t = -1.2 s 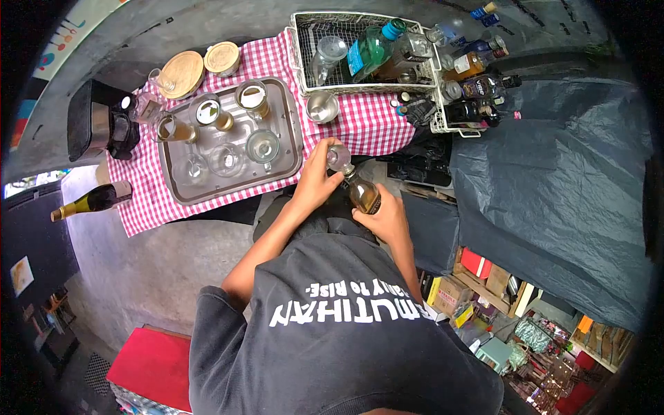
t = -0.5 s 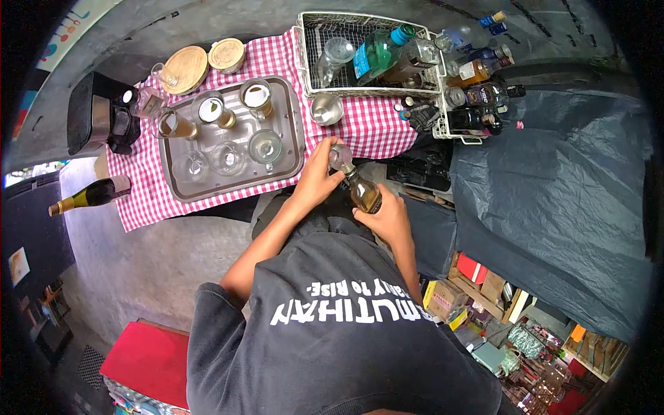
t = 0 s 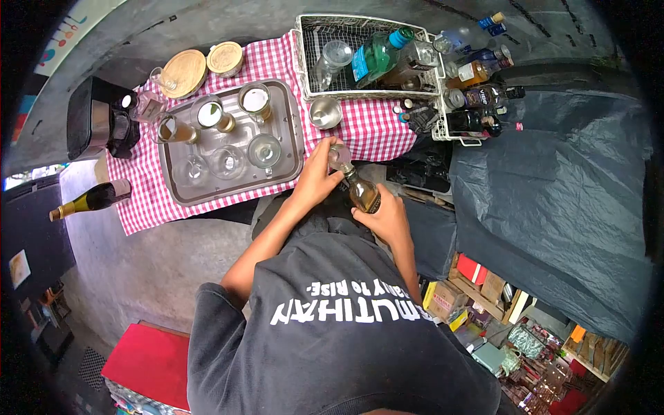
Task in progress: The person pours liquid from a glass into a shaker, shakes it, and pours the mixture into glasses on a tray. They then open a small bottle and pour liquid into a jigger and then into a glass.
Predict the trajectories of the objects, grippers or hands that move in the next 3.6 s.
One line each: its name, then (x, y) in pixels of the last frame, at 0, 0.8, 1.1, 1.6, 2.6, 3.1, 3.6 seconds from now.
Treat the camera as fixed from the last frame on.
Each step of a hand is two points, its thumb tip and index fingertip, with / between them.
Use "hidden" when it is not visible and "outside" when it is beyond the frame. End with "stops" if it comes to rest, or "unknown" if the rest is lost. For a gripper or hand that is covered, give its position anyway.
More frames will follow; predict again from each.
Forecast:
small bottle of amber liquor: (362, 192) (364, 188) (364, 186) (360, 182) (377, 123) (372, 109) (373, 108)
clear jigger glass: (338, 157) (340, 153) (340, 150) (336, 144) (327, 120) (322, 112) (325, 113)
left hand: (340, 173)/(337, 143) (340, 167)/(338, 139) (342, 166)/(339, 137) (343, 161)/(341, 132) (332, 136)/(330, 104) (328, 127)/(324, 98) (337, 128)/(328, 100)
right hand: (356, 210)/(371, 196) (356, 205)/(371, 191) (357, 203)/(372, 187) (348, 197)/(357, 177) (362, 127)/(371, 111) (354, 112)/(367, 98) (356, 113)/(372, 98)

